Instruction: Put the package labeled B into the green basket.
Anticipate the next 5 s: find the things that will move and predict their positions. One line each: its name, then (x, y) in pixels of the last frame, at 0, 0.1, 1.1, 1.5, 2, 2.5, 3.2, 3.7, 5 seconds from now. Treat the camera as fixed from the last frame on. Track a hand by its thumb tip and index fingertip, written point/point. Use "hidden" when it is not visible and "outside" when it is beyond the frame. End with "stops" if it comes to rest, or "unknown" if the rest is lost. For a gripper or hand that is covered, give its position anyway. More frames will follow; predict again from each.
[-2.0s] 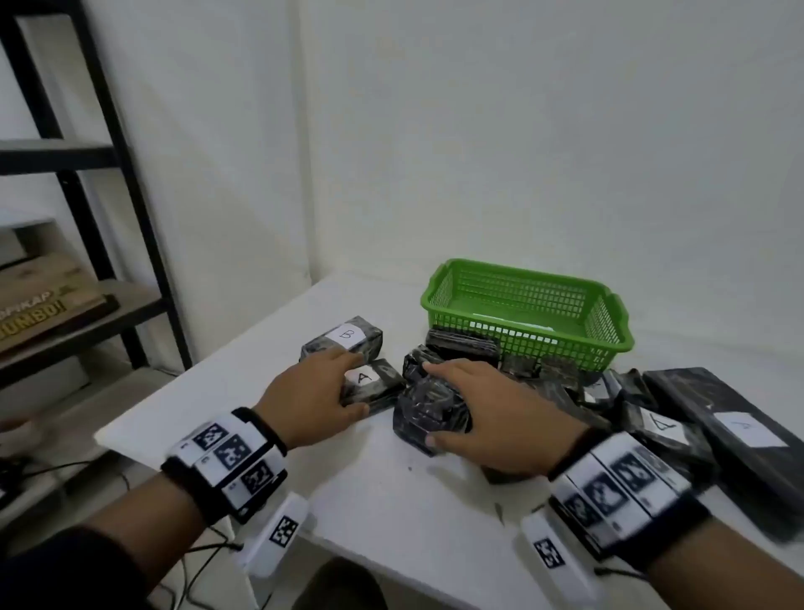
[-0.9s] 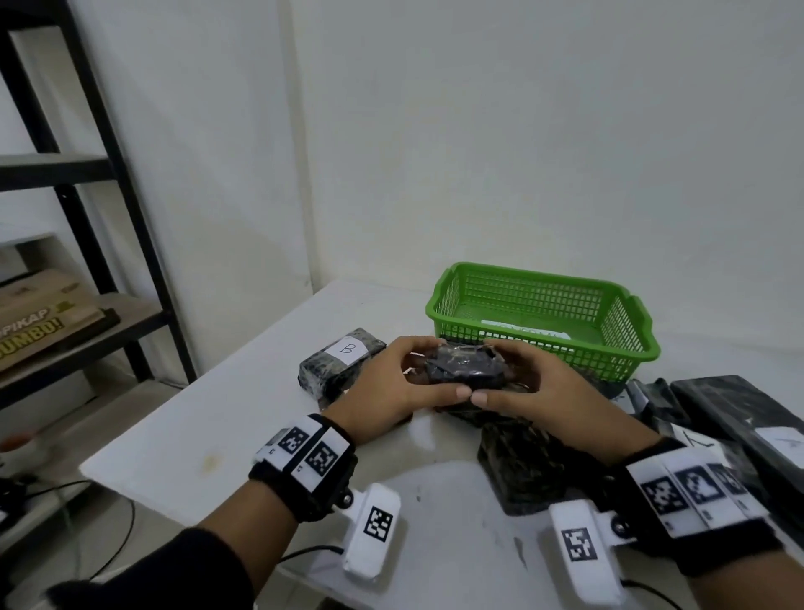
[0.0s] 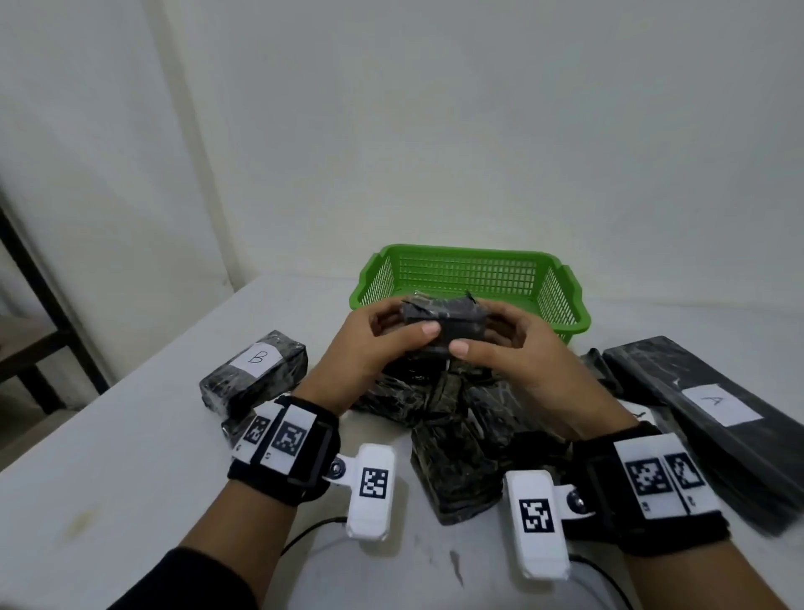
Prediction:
small square black package labeled B: (445, 319) (452, 316) (441, 333) (444, 354) (433, 341) (439, 347) (444, 348) (441, 336) (442, 350)
left hand: (433, 325)/(433, 311) (436, 332)/(437, 312) (433, 388)/(424, 299) (438, 343)/(430, 311) (423, 341)/(422, 311) (429, 352)/(425, 308) (427, 352)/(427, 316) (439, 360)/(422, 306) (425, 350)/(425, 310)
right hand: (455, 350)/(462, 307) (460, 343)/(466, 302) (469, 329)/(449, 333) (445, 347)/(447, 331) (445, 361)/(451, 337) (449, 362)/(460, 326) (454, 358)/(457, 316) (457, 365)/(460, 306) (443, 360)/(451, 327)

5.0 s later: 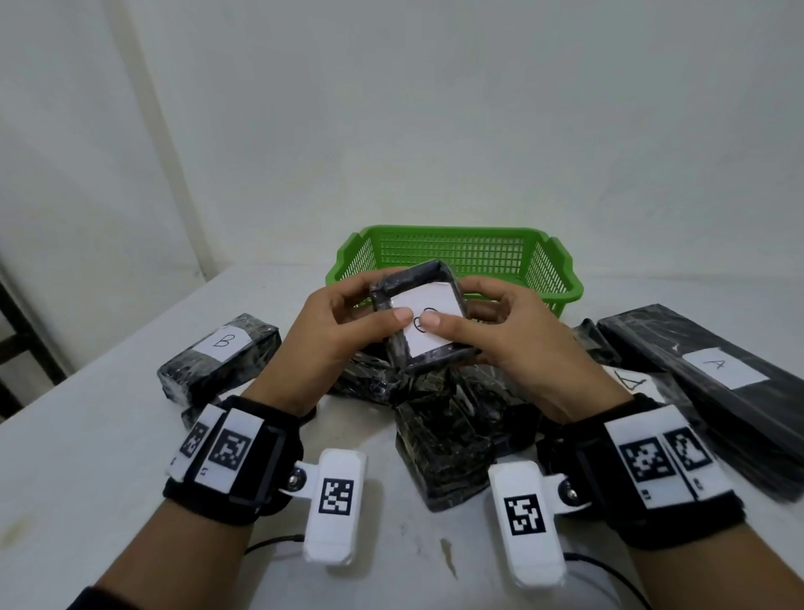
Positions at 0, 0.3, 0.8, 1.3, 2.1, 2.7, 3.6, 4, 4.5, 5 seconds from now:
small square black package labeled B: (425, 316) (420, 298) (429, 295) (423, 299) (425, 308) (437, 310) (432, 329) (445, 300) (447, 310) (446, 248)
left hand: (406, 315)/(405, 275) (400, 305)/(393, 268) (409, 295)/(408, 279) (408, 300)/(411, 288) (413, 309)/(403, 274) (413, 314)/(412, 284) (410, 358)/(413, 281) (409, 298)/(410, 272) (415, 298)/(419, 285) (422, 214)/(429, 236)
right hand: (426, 323)/(435, 293) (442, 290)/(435, 283) (436, 308)/(442, 287) (431, 320)/(446, 289) (442, 322)/(453, 271) (440, 311)/(439, 292) (453, 296)/(438, 300) (457, 304)/(490, 281) (469, 296)/(461, 276) (461, 238)/(455, 240)

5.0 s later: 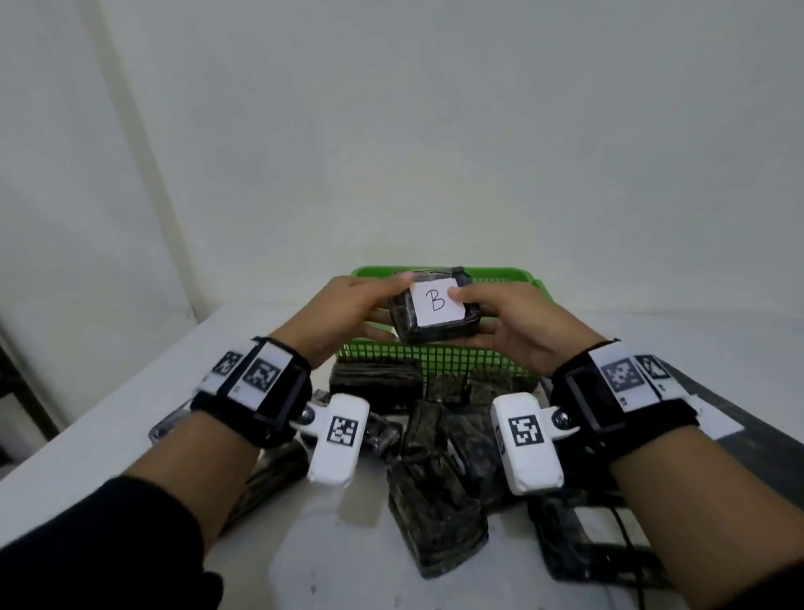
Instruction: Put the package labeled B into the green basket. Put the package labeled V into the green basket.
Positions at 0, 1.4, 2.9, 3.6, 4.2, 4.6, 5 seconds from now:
small square black package labeled B: (435, 304) (389, 310) stops
oblong black package with V-like label: (377, 381) (377, 381) (386, 377) (387, 376) (433, 341) (433, 341) (441, 356)
left hand: (411, 276)/(418, 293) (359, 286)/(355, 290) (363, 400)/(355, 368) (365, 394)/(359, 361) (409, 341)/(404, 323) (410, 345)/(409, 323) (421, 359)/(424, 338)
right hand: (449, 296)/(443, 297) (390, 300)/(401, 303) (396, 405)/(404, 373) (411, 406)/(417, 353) (435, 338)/(447, 304) (462, 339)/(465, 315) (453, 356)/(453, 336)

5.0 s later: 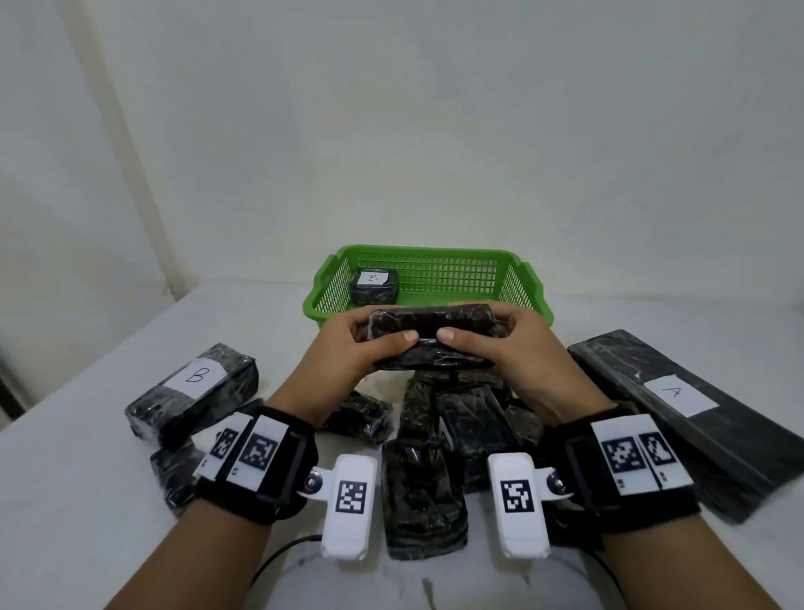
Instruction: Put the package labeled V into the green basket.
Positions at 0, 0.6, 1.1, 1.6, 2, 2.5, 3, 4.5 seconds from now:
oblong black package with V-like label: (431, 336) (431, 329) (425, 328) (427, 318) (425, 319) (423, 320) (423, 314) (427, 326)
left hand: (412, 337)/(414, 316) (404, 340)/(406, 320) (408, 349)/(399, 304) (410, 333)/(407, 302) (402, 322)/(395, 304) (404, 328)/(392, 305) (408, 352)/(393, 291) (409, 335)/(411, 308)
right hand: (445, 334)/(444, 315) (438, 337)/(444, 314) (447, 339)/(445, 302) (447, 322)/(449, 307) (439, 324)/(446, 308) (440, 334)/(442, 311) (458, 318)/(435, 321) (452, 336)/(451, 312)

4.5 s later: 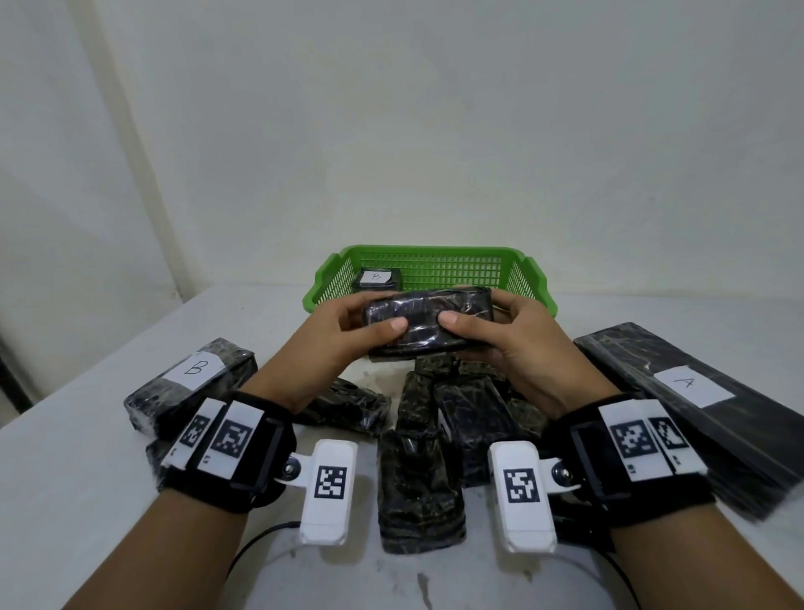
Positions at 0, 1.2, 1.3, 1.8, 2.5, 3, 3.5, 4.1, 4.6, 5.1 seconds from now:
oblong black package with V-like label: (428, 322) (420, 300) (429, 298) (420, 306) (415, 325) (423, 323) (416, 327) (416, 303) (407, 316) (406, 304)
left hand: (403, 321)/(408, 297) (431, 357)/(404, 282) (434, 353)/(409, 281) (402, 308)/(423, 296) (410, 317)/(419, 303) (416, 351)/(402, 277) (409, 329)/(389, 270) (414, 312)/(419, 297) (407, 305)/(413, 301) (404, 300)/(427, 311)
right hand: (448, 321)/(449, 301) (456, 276)/(422, 282) (452, 281)/(428, 286) (422, 296)/(409, 302) (426, 317)/(434, 281) (426, 296)/(412, 300) (434, 297)/(422, 281) (424, 309)/(429, 285) (412, 331)/(423, 288) (407, 326)/(408, 299)

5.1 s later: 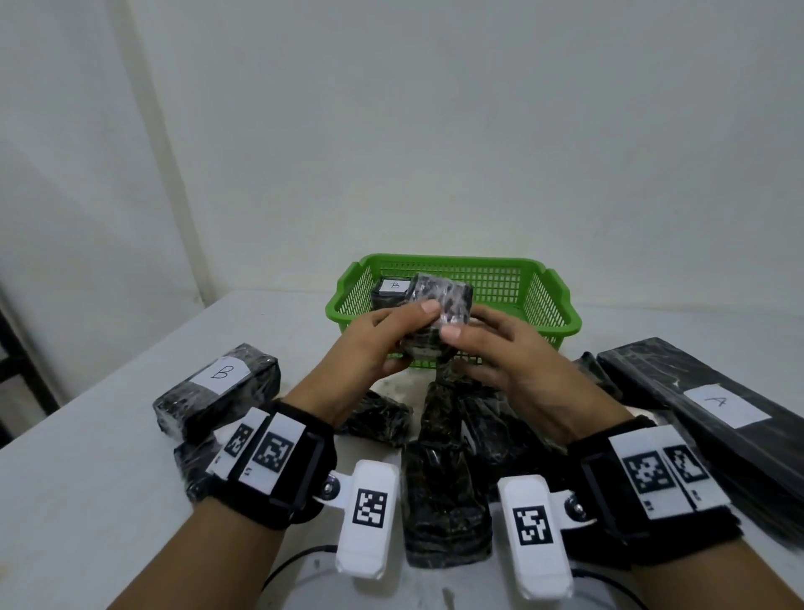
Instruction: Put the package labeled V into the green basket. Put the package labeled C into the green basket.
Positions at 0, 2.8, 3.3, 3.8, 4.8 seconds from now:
oblong black package with V-like label: (436, 316) (454, 291) stops
small thin dark wrapped package: (440, 411) (440, 411) (440, 411) (456, 387) (446, 338)
left hand: (434, 311)/(453, 322) (386, 246)/(372, 245) (454, 278)/(441, 251) (452, 414)/(429, 404) (443, 366)/(445, 312)
right hand: (435, 337)/(434, 310) (468, 235)/(493, 239) (468, 274)/(469, 219) (459, 411)/(439, 392) (449, 333)/(452, 318)

